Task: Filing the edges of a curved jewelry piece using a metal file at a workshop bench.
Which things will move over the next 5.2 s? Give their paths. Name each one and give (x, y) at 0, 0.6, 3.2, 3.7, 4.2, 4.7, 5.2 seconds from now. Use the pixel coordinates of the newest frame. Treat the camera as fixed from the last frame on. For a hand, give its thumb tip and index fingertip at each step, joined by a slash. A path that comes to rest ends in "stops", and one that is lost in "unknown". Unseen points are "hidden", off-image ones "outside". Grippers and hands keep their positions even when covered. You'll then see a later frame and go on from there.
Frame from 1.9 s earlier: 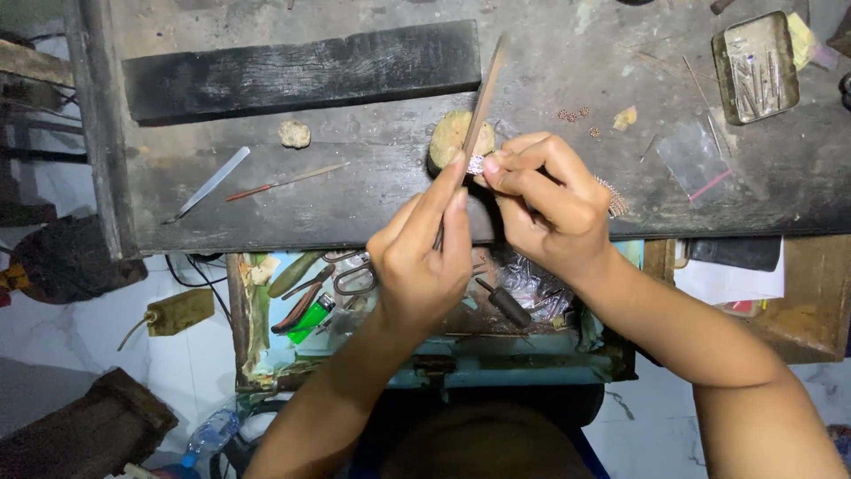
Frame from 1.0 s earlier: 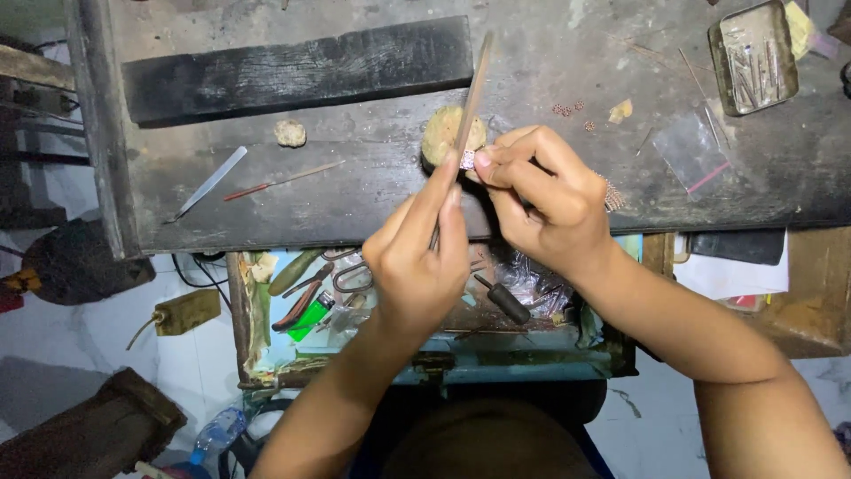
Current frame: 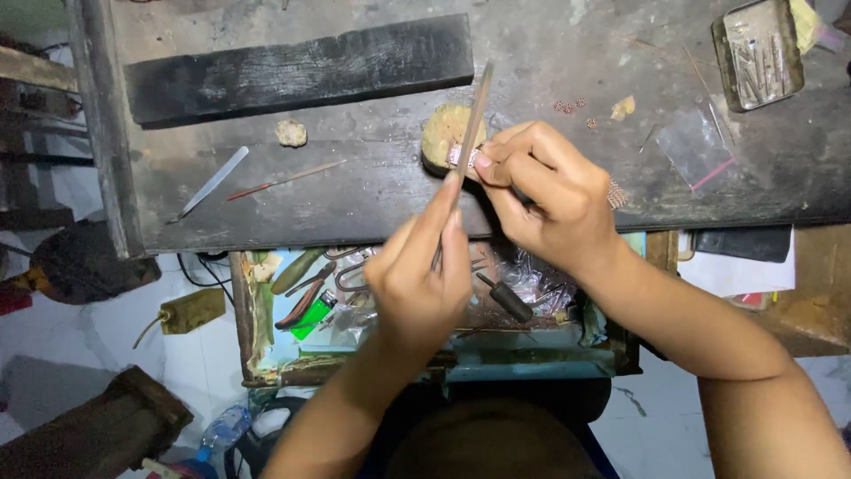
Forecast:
long metal hand file: (460, 174) (432, 144) (379, 223) (379, 223) (379, 223) (354, 215) (379, 252)
curved studded jewelry piece: (468, 157) (493, 218) (567, 213) (568, 230) (560, 231) (553, 223) (489, 195)
left hand: (449, 209)/(457, 170) (460, 222)/(460, 202) (163, 248)/(140, 219) unknown
right hand: (482, 151)/(492, 184) (489, 217)/(496, 213) (538, 213)/(574, 200) (547, 214)/(577, 209) (543, 213)/(568, 211) (525, 223)/(553, 209) (495, 202)/(508, 187)

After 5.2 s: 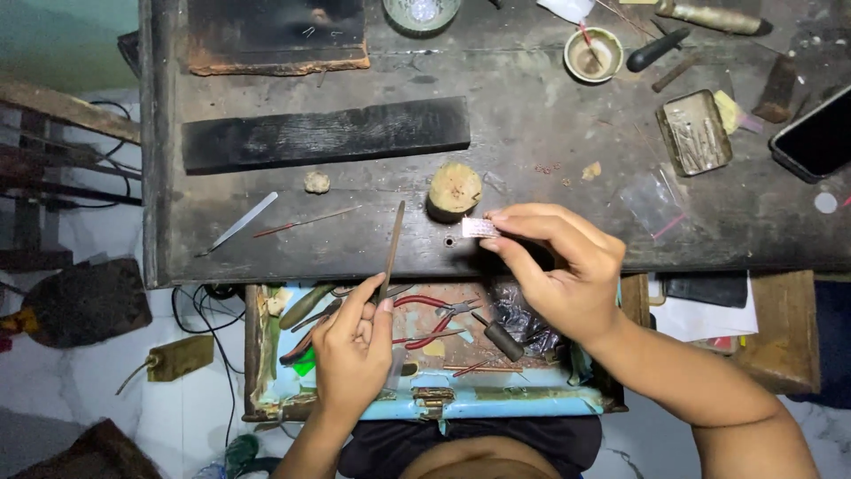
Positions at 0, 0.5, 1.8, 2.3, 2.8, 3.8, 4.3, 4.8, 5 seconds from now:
long metal hand file: (387, 279) (430, 272) (452, 203) (449, 187) (447, 221) (473, 205) (472, 197) (462, 210) (438, 196)
curved studded jewelry piece: (483, 228) (472, 201) (472, 201) (468, 200) (471, 201) (509, 289) (508, 284) (513, 298) (470, 301)
left hand: (383, 306)/(381, 278) (422, 306)/(424, 281) (446, 238)/(458, 209) (439, 230)/(452, 203) (441, 251)/(454, 222) (494, 304)/(482, 279) (493, 296)/(482, 273) (488, 277)/(479, 263) (473, 280)/(483, 270)
right hand: (487, 233)/(498, 221) (473, 209)/(484, 201) (476, 203)/(486, 211) (474, 201)/(486, 208) (475, 202)/(483, 210) (514, 281)/(496, 265) (515, 286)/(499, 259) (496, 361)/(540, 278) (509, 354)/(509, 304)

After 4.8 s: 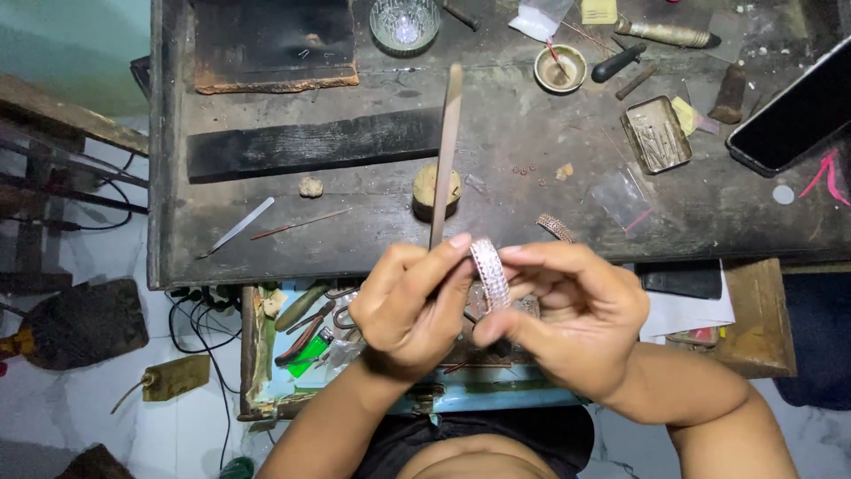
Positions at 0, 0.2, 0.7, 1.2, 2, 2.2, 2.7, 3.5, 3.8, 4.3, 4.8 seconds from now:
long metal hand file: (441, 193) (421, 183) (419, 188) (470, 205) (436, 191) (418, 179) (412, 172) (393, 192) (424, 179) (474, 190) (456, 189)
curved studded jewelry piece: (491, 273) (452, 276) (467, 250) (499, 260) (482, 252) (487, 254) (480, 252) (485, 264) (490, 269) (496, 275) (484, 264)
left hand: (468, 256)/(458, 239) (455, 262)/(462, 247) (454, 256)/(448, 237) (486, 271)/(487, 256) (469, 269)/(465, 246) (471, 256)/(454, 238) (464, 253)/(450, 235) (463, 267)/(443, 244) (467, 258)/(462, 234) (491, 262)/(503, 251) (479, 258)/(488, 244)
right hand: (478, 334)/(514, 256) (486, 318)/(486, 276) (481, 258)/(507, 249) (491, 278)/(564, 271) (482, 242)/(494, 223) (487, 245)/(484, 234) (477, 248)/(483, 236) (510, 280)/(548, 278) (523, 319)/(552, 310) (514, 308)/(557, 302) (495, 261)/(517, 238)

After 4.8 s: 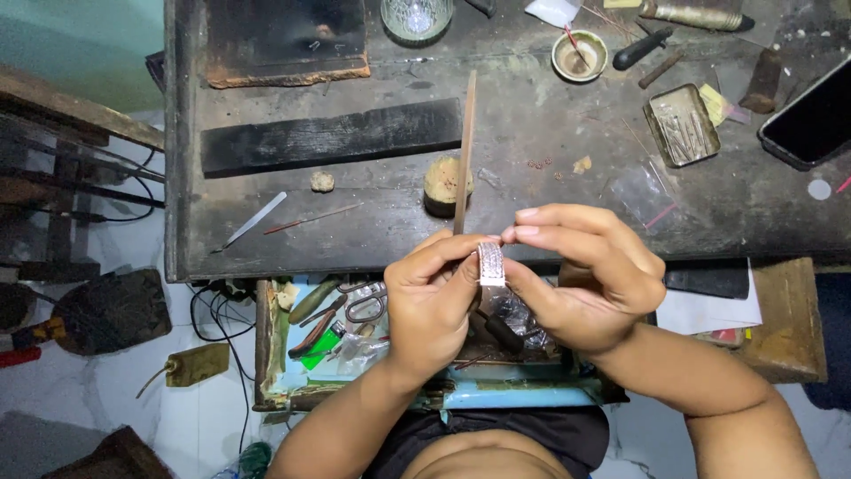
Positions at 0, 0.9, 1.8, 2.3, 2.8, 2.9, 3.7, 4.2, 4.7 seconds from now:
long metal hand file: (463, 184) (411, 263) (443, 207) (439, 228) (445, 182) (443, 188) (434, 212) (438, 173) (436, 189)
curved studded jewelry piece: (491, 261) (463, 190) (458, 190) stops
left hand: (486, 254)/(495, 240) (410, 296)/(401, 268) (432, 243)/(441, 218) (430, 250)/(440, 226) (434, 221)/(444, 198) (433, 225)/(443, 201) (428, 231)/(434, 203) (429, 208)/(435, 181) (426, 216)/(433, 192)
right hand: (502, 258)/(525, 234) (461, 199)/(477, 186) (466, 196)/(475, 194) stops

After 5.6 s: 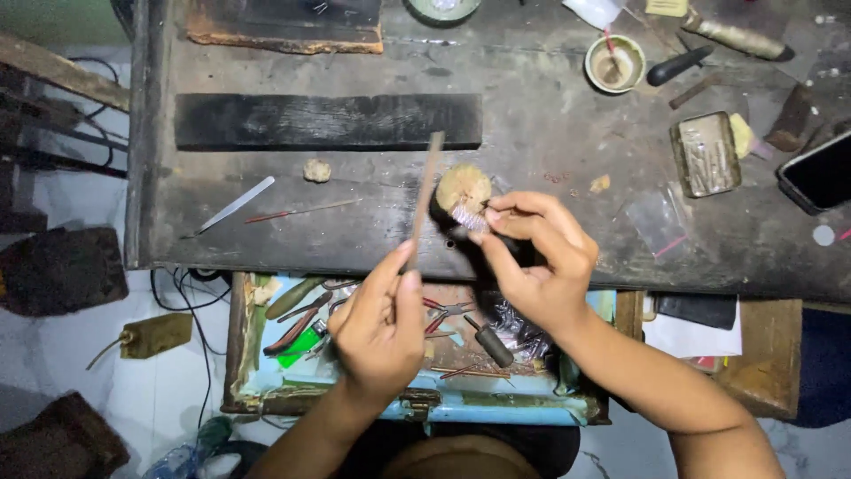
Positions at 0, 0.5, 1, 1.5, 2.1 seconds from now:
long metal hand file: (416, 237) (429, 267) (445, 258) (461, 229) (468, 207)
left hand: (409, 274)/(408, 248) (421, 301)/(422, 275) (437, 279)/(451, 261) (445, 266)/(460, 244) (452, 248)/(468, 225)

